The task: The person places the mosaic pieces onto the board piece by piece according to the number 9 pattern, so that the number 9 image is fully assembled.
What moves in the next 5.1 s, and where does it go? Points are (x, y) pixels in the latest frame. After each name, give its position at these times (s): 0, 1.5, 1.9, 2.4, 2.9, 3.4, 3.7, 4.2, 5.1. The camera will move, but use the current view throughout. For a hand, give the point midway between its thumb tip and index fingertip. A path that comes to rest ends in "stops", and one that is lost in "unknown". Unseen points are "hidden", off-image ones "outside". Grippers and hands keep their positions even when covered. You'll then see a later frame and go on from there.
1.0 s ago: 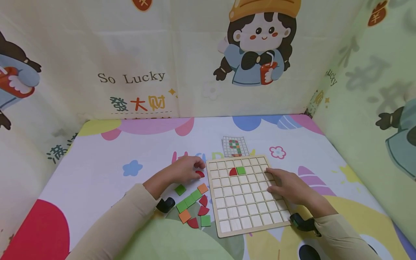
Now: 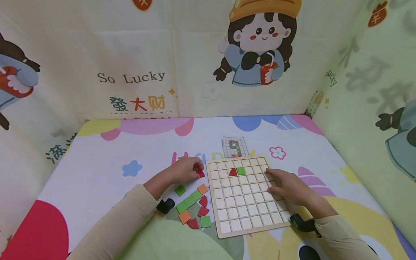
red quarter-circle mosaic piece: (200, 173) (208, 169) (216, 167) (229, 166) (238, 165) (244, 166) (247, 168) stops
left hand: (200, 176) (210, 172) (217, 170) (230, 168) (239, 167) (244, 168) (247, 169) stops

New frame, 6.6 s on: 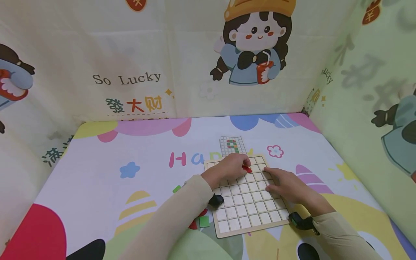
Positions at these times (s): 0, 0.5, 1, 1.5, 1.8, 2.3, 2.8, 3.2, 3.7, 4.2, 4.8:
left hand: (248, 170) (246, 169) (242, 172) (231, 177) (220, 179) (207, 180) (193, 181) (186, 183) (181, 189) (179, 192) (178, 192)

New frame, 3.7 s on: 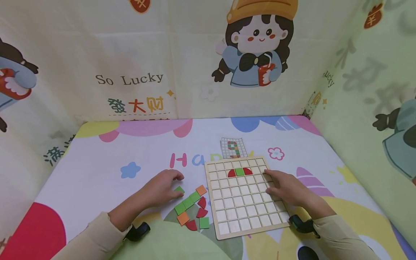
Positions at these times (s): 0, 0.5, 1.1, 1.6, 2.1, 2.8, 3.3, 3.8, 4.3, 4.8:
green square mosaic piece: (179, 191) (178, 190) (178, 189) (178, 189) (179, 188) (183, 186) (191, 184) (202, 181) (216, 176) (229, 176)
left hand: (181, 190) (179, 193) (178, 192) (177, 193) (177, 192) (182, 187) (191, 187) (202, 185) (216, 180) (229, 178)

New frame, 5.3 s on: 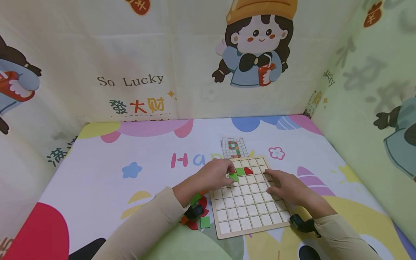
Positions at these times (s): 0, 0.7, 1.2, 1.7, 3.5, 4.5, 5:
left hand: (234, 179) (236, 182) (236, 184) (234, 183) (229, 181) (209, 178) (200, 182)

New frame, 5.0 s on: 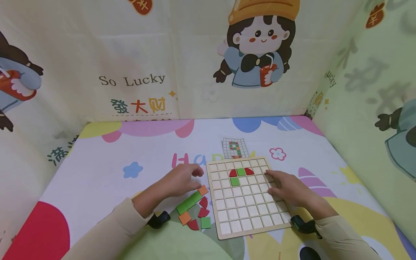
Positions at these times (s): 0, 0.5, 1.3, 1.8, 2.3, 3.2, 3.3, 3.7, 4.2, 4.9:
green square mosaic piece: (196, 197) (196, 197) (197, 195) (195, 192) (193, 188) (192, 186) (192, 186) (195, 181) (207, 179) (229, 175)
left hand: (201, 183) (199, 190) (200, 196) (197, 194) (195, 191) (192, 189) (192, 189) (195, 184) (207, 182) (230, 178)

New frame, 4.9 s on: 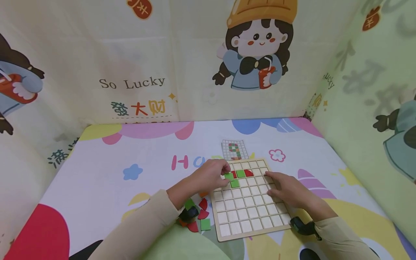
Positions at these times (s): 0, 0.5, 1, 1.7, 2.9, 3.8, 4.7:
green square mosaic piece: (229, 176) (239, 175) (246, 176) (251, 177) (252, 180) stops
left hand: (230, 180) (240, 177) (247, 177) (251, 178) (251, 181) (252, 181) (255, 182)

